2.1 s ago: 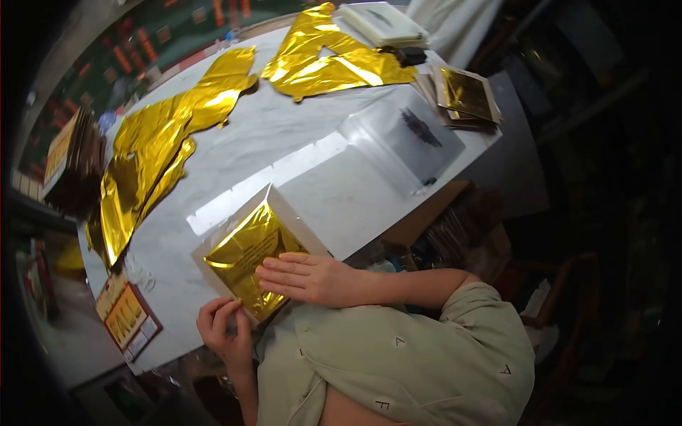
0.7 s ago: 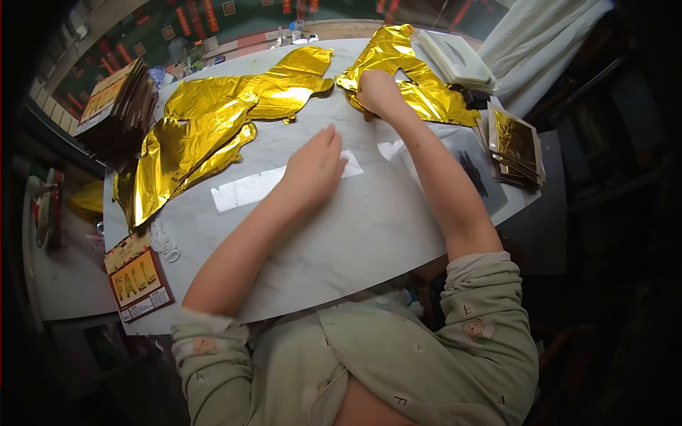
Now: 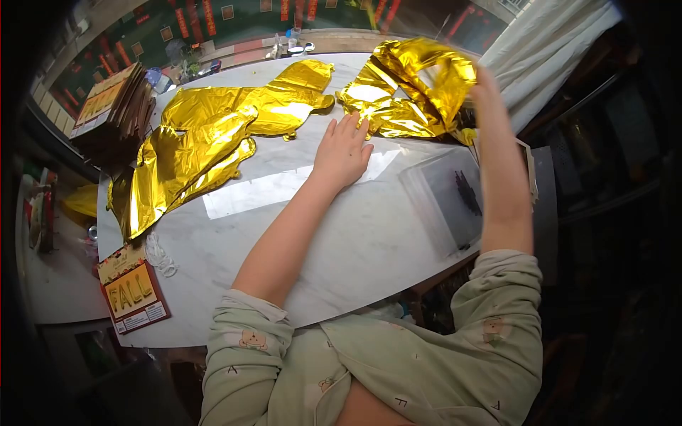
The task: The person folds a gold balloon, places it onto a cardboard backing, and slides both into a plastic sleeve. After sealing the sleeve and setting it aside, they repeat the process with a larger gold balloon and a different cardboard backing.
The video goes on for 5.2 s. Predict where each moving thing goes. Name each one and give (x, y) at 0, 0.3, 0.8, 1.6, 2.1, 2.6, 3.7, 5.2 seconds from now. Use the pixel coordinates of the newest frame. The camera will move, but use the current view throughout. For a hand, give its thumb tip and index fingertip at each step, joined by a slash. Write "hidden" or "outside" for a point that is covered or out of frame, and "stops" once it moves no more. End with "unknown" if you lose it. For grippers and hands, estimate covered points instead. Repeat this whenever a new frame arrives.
gold foil letter A balloon: (418, 83) (537, 52) (516, 144) (306, 249) (307, 241) (296, 240) stops
bunch of gold foil letter balloons: (186, 149) (186, 149) (186, 149) (186, 149) (186, 149) (182, 160) (181, 162) (215, 161)
left hand: (370, 147)/(365, 121) (370, 147)/(364, 121) (353, 117)/(366, 135) (244, 231)/(245, 188) (291, 256)/(276, 211) (199, 178)/(192, 166) (191, 173)/(195, 165) (228, 184)/(224, 175)
right hand: (463, 56)/(455, 54) (605, 83)/(598, 75) (520, 94)/(483, 67) (330, 286)/(307, 247) (278, 167)/(286, 155) (235, 174)/(238, 168) (237, 159)/(239, 153) (253, 137)/(244, 68)

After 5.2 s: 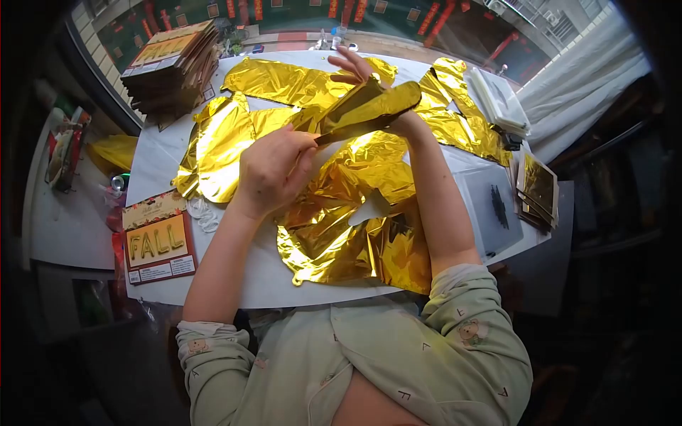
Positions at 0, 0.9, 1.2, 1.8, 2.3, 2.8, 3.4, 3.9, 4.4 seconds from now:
gold foil letter A balloon: (360, 213) (360, 213) (360, 213) (370, 218) (350, 219) (324, 213) stops
bunch of gold foil letter balloons: (293, 126) (324, 65) (408, 62) (535, 98) (433, 148) (380, 230) (204, 110) (232, 133) (227, 149)
gold foil letter L balloon: (293, 83) (293, 83) (293, 83) (293, 83) (293, 83) (293, 83) (293, 83) (315, 85) (318, 82)
left hand: (309, 147)/(311, 137) (193, 146)/(192, 128) (164, 144)/(165, 135) (333, 238)/(339, 210) (320, 249)/(326, 218) (287, 228)/(291, 201) (118, 149)/(117, 135) (188, 124)/(190, 108) (316, 121)/(314, 107)
right hand: (336, 112)/(338, 49) (399, 64)/(396, 60) (474, 67)/(474, 62) (596, 102)/(600, 96) (450, 200)/(450, 182) (331, 276)/(333, 259) (359, 130)/(363, 122) (343, 110)/(343, 106) (342, 97)/(343, 94)

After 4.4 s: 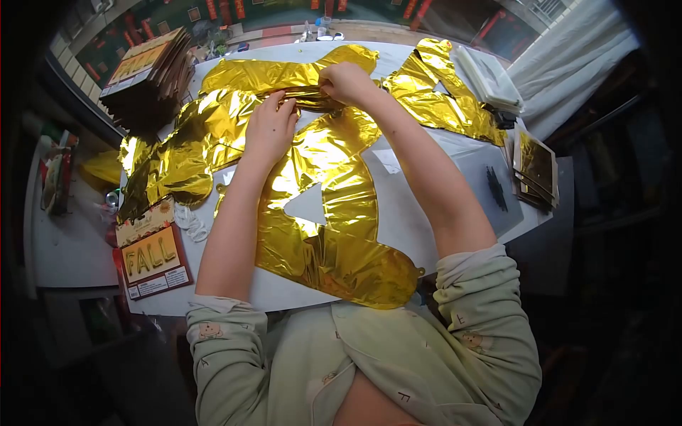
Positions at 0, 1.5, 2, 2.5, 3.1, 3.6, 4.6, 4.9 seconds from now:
gold foil letter L balloon: (293, 77) outside (518, 158) (345, 217) (322, 200) (322, 212) stops
left hand: (296, 117)/(293, 102) (302, 114)/(291, 101) (315, 123)/(323, 66) (241, 207)/(240, 184) (279, 257)/(280, 220) (332, 275)/(332, 233) (287, 276)/(277, 237) (286, 276)/(277, 236)
right hand: (322, 88)/(322, 85) outside (573, 82)/(586, 18) (419, 166)/(418, 140) (340, 197)/(330, 161) (347, 209)/(333, 173) unknown

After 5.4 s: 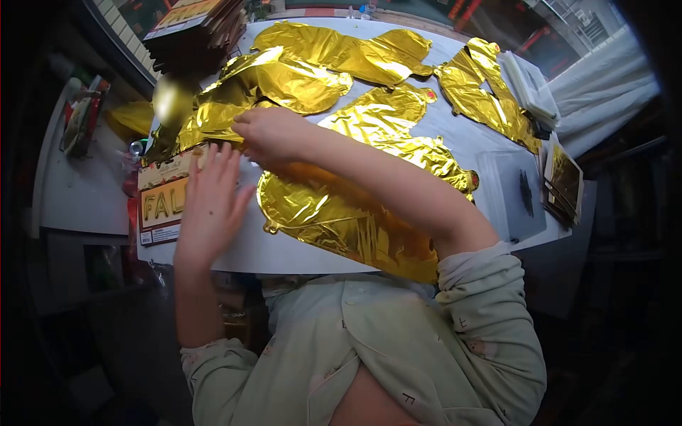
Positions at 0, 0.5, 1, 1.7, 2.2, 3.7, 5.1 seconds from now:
bunch of gold foil letter balloons: (229, 101) (229, 101) (215, 101) (226, 98) (244, 91) stops
gold foil letter F balloon: (234, 106) (217, 113) (225, 96) (517, 54) (481, 127) (384, 202) (384, 199)
left hand: (248, 187)/(234, 151) (210, 151)/(206, 146) (221, 131)/(214, 130) (217, 125)/(204, 118) (315, 112)/(334, 145) (270, 170)/(284, 173) (285, 203)/(296, 187)
right hand: (247, 151)/(239, 133) (229, 131)/(237, 121) (227, 105)/(237, 104) (579, 67)/(573, 58) (475, 208)/(480, 200) (442, 213)/(446, 186) (440, 205)/(443, 183)

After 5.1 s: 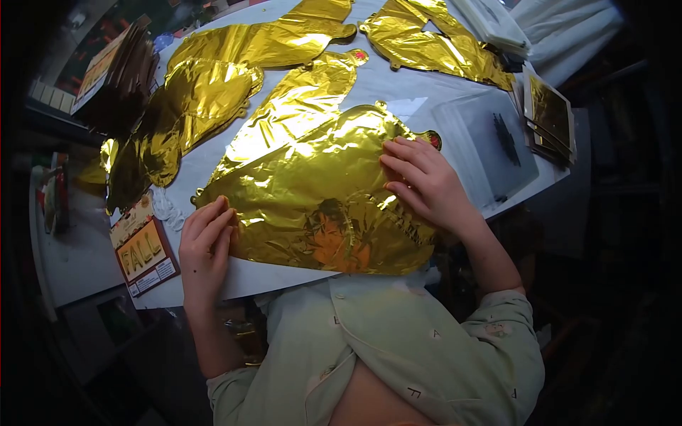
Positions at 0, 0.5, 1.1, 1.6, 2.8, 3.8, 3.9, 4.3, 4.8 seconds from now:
gold foil letter F balloon: (320, 197) (322, 195) (324, 195) (326, 196) (333, 196) (334, 194) (334, 189) (320, 181) (333, 192)
left hand: (225, 230)/(228, 211) (239, 220)/(243, 194) (246, 221)/(252, 194) (245, 222)/(251, 197) (244, 215)/(256, 191) (276, 210)/(292, 193) (276, 210)/(291, 193) (266, 212)/(293, 185) (291, 212)/(320, 185)
right hand: (391, 185)/(388, 159) (391, 185)/(387, 159) (411, 267)/(387, 215) (430, 242)/(415, 232) (426, 242)/(421, 234) (426, 218)/(422, 209) (417, 194)/(413, 184) (378, 142)/(380, 134) (439, 218)/(430, 214)

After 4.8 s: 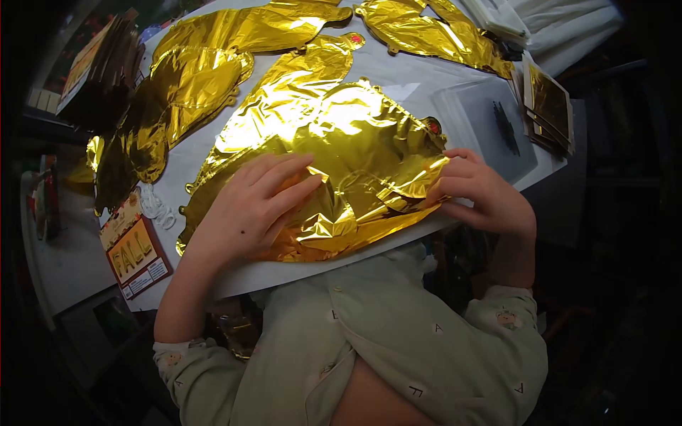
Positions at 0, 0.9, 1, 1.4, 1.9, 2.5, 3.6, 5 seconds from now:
gold foil letter F balloon: (330, 183) (337, 185) (335, 185) (336, 183) (334, 172) (323, 165) (316, 168) (302, 168)
left hand: (286, 205)/(317, 176) (296, 210)/(331, 179) (295, 210)/(331, 178) (299, 210)/(333, 177) (301, 209)/(332, 178) (288, 209)/(305, 167) (284, 196)/(304, 145) (296, 250)/(294, 197)
right hand: (442, 209)/(433, 205) (439, 216)/(438, 206) (438, 217)/(435, 207) (434, 221)/(427, 210) (437, 159)/(423, 146) (382, 113)/(382, 105) (350, 145)/(334, 123) (355, 130)/(334, 114)

